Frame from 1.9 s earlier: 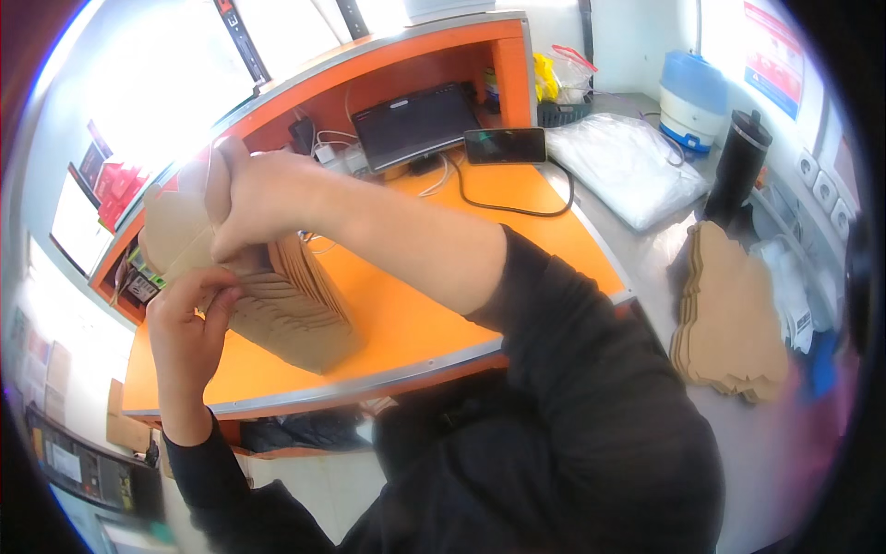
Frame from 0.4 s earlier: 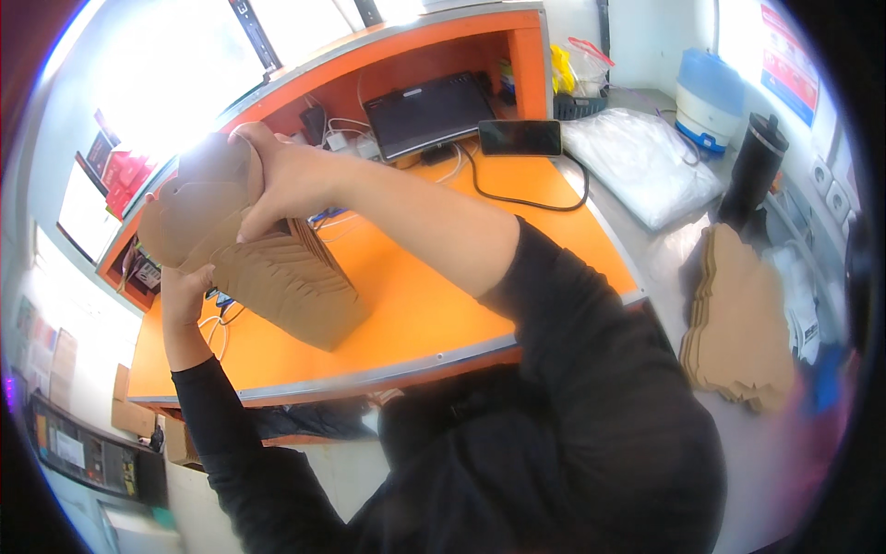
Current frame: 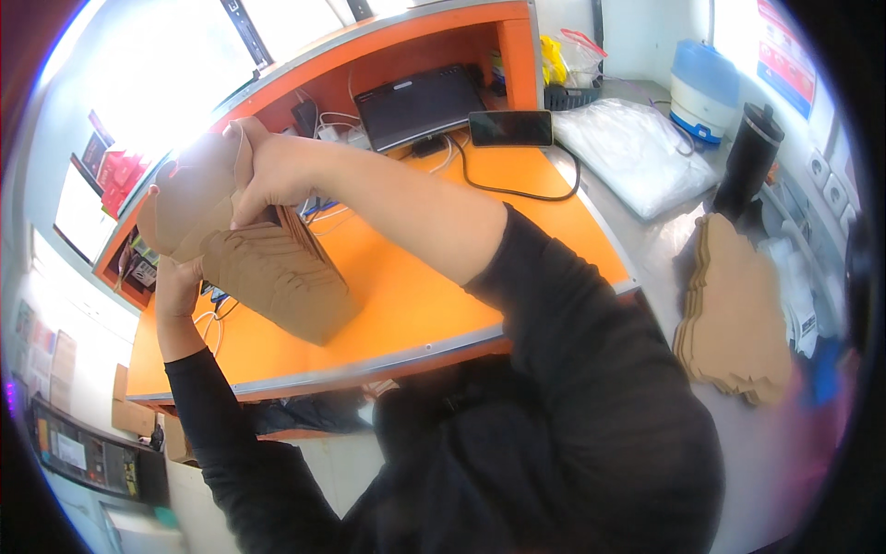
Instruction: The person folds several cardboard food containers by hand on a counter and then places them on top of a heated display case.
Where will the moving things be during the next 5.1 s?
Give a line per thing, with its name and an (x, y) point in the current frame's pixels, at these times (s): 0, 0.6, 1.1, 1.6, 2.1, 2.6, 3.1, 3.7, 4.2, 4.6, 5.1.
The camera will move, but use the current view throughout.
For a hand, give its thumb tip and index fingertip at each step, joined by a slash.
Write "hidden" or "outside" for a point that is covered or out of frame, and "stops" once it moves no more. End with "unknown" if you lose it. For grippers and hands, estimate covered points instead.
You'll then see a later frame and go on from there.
brown cardboard food container: (197, 197) (198, 206) (226, 194) (218, 194) stops
brown cardboard food container: (739, 305) (739, 305) (739, 305) (739, 305) (739, 305) (739, 305) (729, 270) (702, 254) (727, 248) (726, 246) (741, 251)
stack of nested cardboard containers: (281, 280) (277, 283) (281, 271) (271, 264) (253, 268) stops
left hand: (211, 250)/(199, 215) (193, 257)/(190, 215) (190, 232)/(195, 211) (287, 319)/(240, 272) (256, 323)/(193, 319) (660, 393)/(687, 386) (669, 376)/(699, 362) (668, 353)/(691, 336) unknown
right hand: (247, 236)/(248, 147) (246, 235)/(239, 162) (247, 180)/(247, 168) (562, 380)/(551, 322) (688, 379)/(708, 312) (704, 391)/(707, 320) (751, 352)/(758, 351) (756, 306)/(759, 306) (772, 295)/(774, 293) (773, 293)/(776, 291) (784, 293)/(790, 294)

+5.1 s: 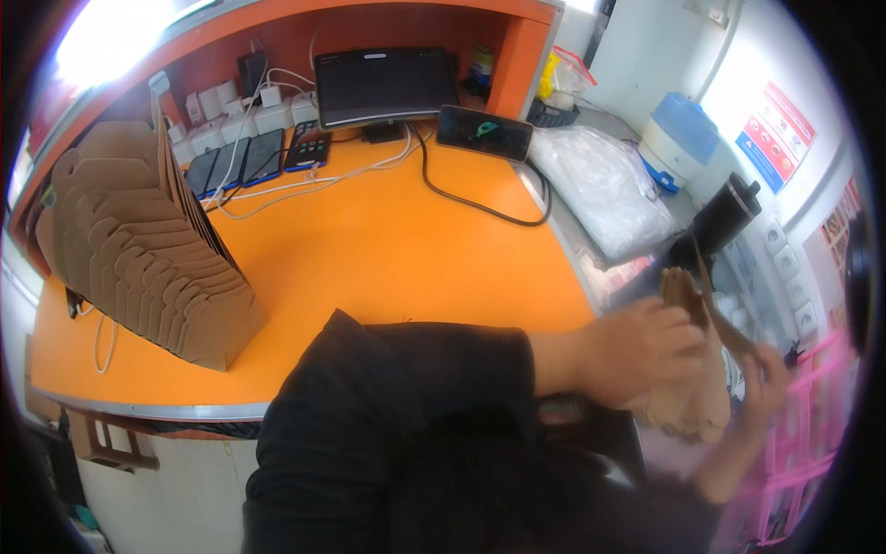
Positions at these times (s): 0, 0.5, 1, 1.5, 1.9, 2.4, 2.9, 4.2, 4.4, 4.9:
brown cardboard food container: (725, 321) (740, 404) (755, 353) (717, 376) (725, 361) (752, 362) (708, 401) (697, 215) (720, 207) (707, 278)
left hand: (654, 394)/(683, 378) (675, 425)/(691, 413) (709, 445)/(719, 417) (705, 415)/(691, 383) (690, 441)/(709, 393) (685, 379)/(701, 354) (695, 374)/(689, 364) (712, 264)/(730, 286) (726, 275)/(752, 296) (693, 413)/(725, 354)
right hand: (746, 357)/(750, 358) (781, 413)/(796, 391) (732, 448)/(775, 387) (716, 416)/(741, 343) (715, 388)/(743, 317) (704, 355)/(732, 300) (703, 378)/(699, 353) (716, 330)/(731, 332) (739, 368)/(753, 316) (743, 371)/(752, 266)

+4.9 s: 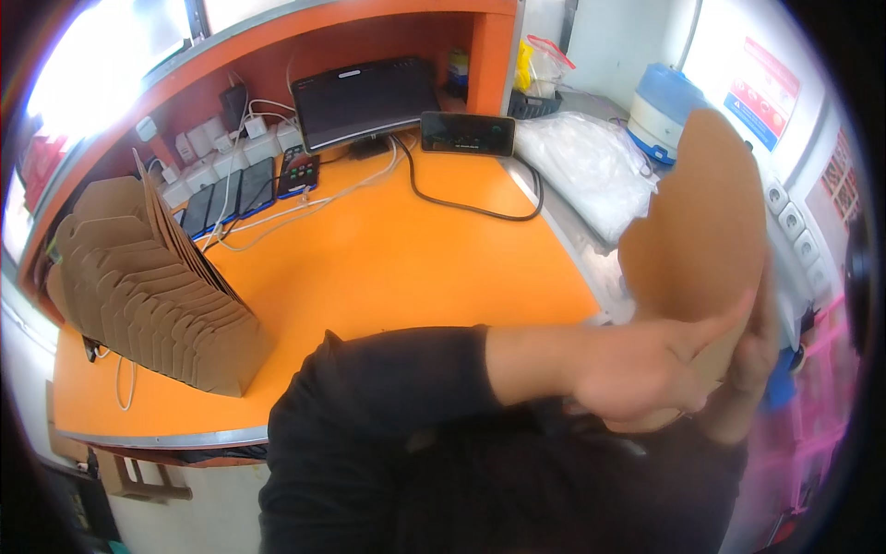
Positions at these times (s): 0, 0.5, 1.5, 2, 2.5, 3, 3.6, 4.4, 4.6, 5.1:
brown cardboard food container: (699, 256) (706, 387) (707, 393) (697, 366) (690, 316) (673, 257) (653, 335) (675, 231) (677, 221) (680, 211)
left hand: (702, 399)/(734, 332) (672, 413)/(712, 391) (726, 402)/(740, 388) (697, 395)/(707, 381) (706, 451)/(740, 391) (712, 317)/(717, 312) (684, 450)/(717, 403) (709, 277)/(719, 284) (698, 261)/(716, 271) (722, 292)/(734, 265)
right hand: (754, 349)/(755, 234) (765, 335)/(734, 322) (745, 393)/(744, 390) (737, 391)/(750, 380) (738, 389)/(751, 327) (696, 370)/(715, 335) (764, 329)/(742, 318) (722, 326)/(736, 323) (724, 321)/(740, 326) (723, 337)/(748, 265)

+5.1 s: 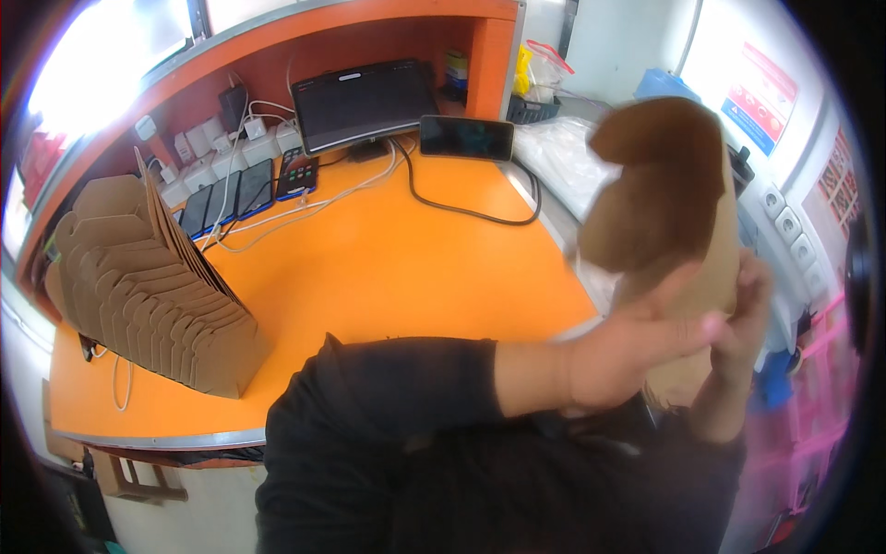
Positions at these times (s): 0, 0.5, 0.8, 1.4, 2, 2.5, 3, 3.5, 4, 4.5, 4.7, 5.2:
brown cardboard food container: (671, 215) (659, 267) (670, 292) (681, 357) (699, 346) (696, 375) (697, 391) (706, 342) (710, 299) (687, 240) (661, 199) (622, 200)
left hand: (714, 294)/(725, 267) (714, 364)/(705, 270) (699, 383)/(707, 350) (697, 384)/(690, 369) (716, 382)/(722, 382) (705, 392)/(716, 383) (695, 434)/(730, 375) (716, 378)/(708, 373) (706, 283)/(701, 223) (680, 287)/(662, 199) (663, 255)/(591, 136) (619, 283)/(605, 163)
right hand: (716, 338)/(740, 266) (708, 374)/(727, 249) (745, 380)/(712, 256) (746, 322)/(723, 301) (772, 324)/(757, 326) (747, 382)/(746, 385) (714, 420)/(747, 345) (674, 360)/(704, 269) (704, 297)/(720, 221) (718, 243)/(724, 208) (708, 250)/(709, 216) (628, 274)/(683, 163)

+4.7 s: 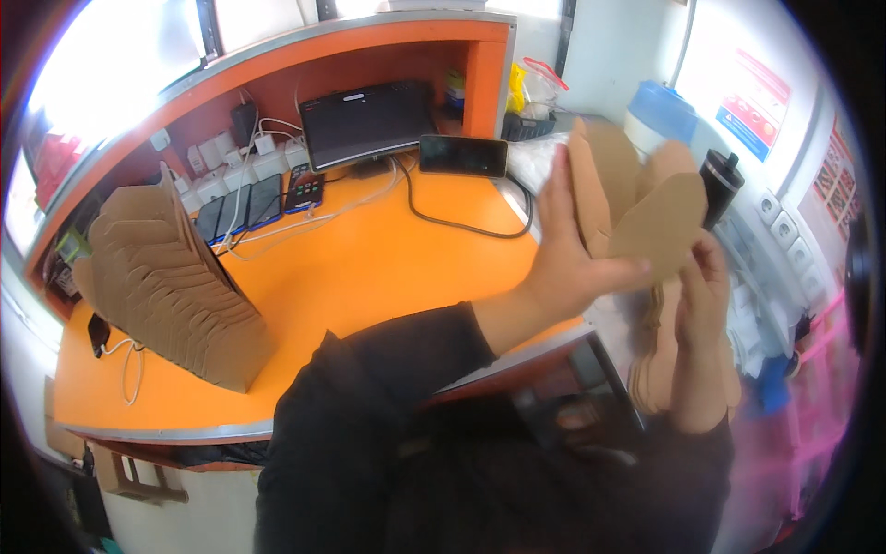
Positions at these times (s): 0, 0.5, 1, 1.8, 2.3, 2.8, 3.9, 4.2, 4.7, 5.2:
brown cardboard food container: (637, 208) (593, 215) (289, 29) (90, 235) (120, 200) (110, 215) (139, 237) (127, 221) stops
stack of nested cardboard containers: (176, 298) (176, 298) (176, 298) (208, 347) (220, 337) (222, 339) (203, 333) (202, 328) (186, 296) (167, 295)
left hand: (634, 260)/(564, 153) (586, 286)/(554, 178) (154, 286)/(146, 279) (142, 341)/(121, 313) (147, 342)/(128, 308) (179, 348)/(152, 317) (101, 295)/(83, 232) (124, 300)/(73, 262) (199, 332)/(109, 303) (619, 416)/(696, 402)
right hand: (686, 255)/(688, 222) (596, 278)/(654, 173) (388, 92)/outside (158, 281)/(167, 141) (165, 243)/(193, 119) (163, 247)/(176, 144) (168, 201)/(165, 187) (257, 236)/(253, 138) (641, 385)/(653, 322) (635, 415)/(648, 345)

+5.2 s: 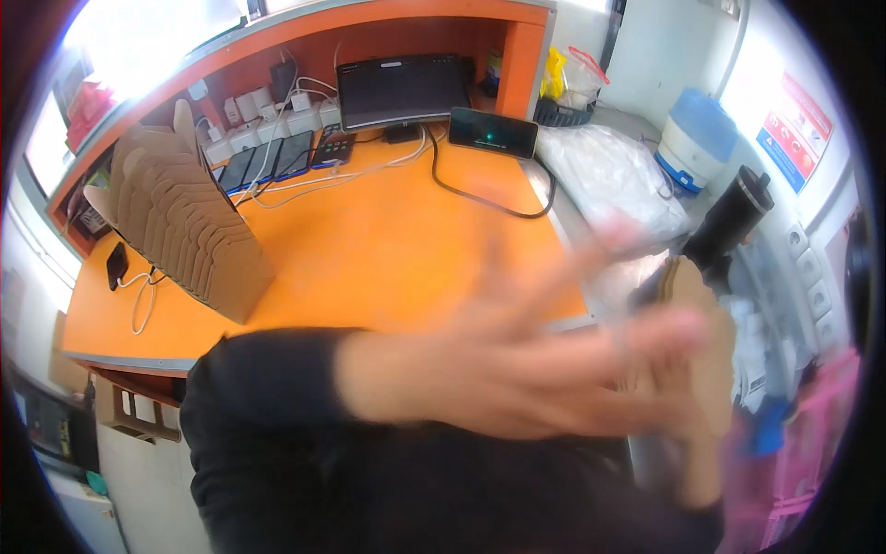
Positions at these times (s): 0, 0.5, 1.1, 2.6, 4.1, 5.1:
brown cardboard food container: (699, 339) (686, 327) (695, 373) (655, 179) (619, 328) (634, 322)
left hand: (595, 408)/(673, 406) (619, 423)/(663, 414) (654, 351)/(684, 322) (696, 271)/(728, 254) (662, 405)/(703, 368) (652, 424)/(700, 402)
right hand: (623, 422)/(649, 353) (685, 382)/(682, 370) (783, 448)/(781, 439) (701, 324)/(719, 325) (736, 350)/(719, 328) (722, 386)/(731, 372)

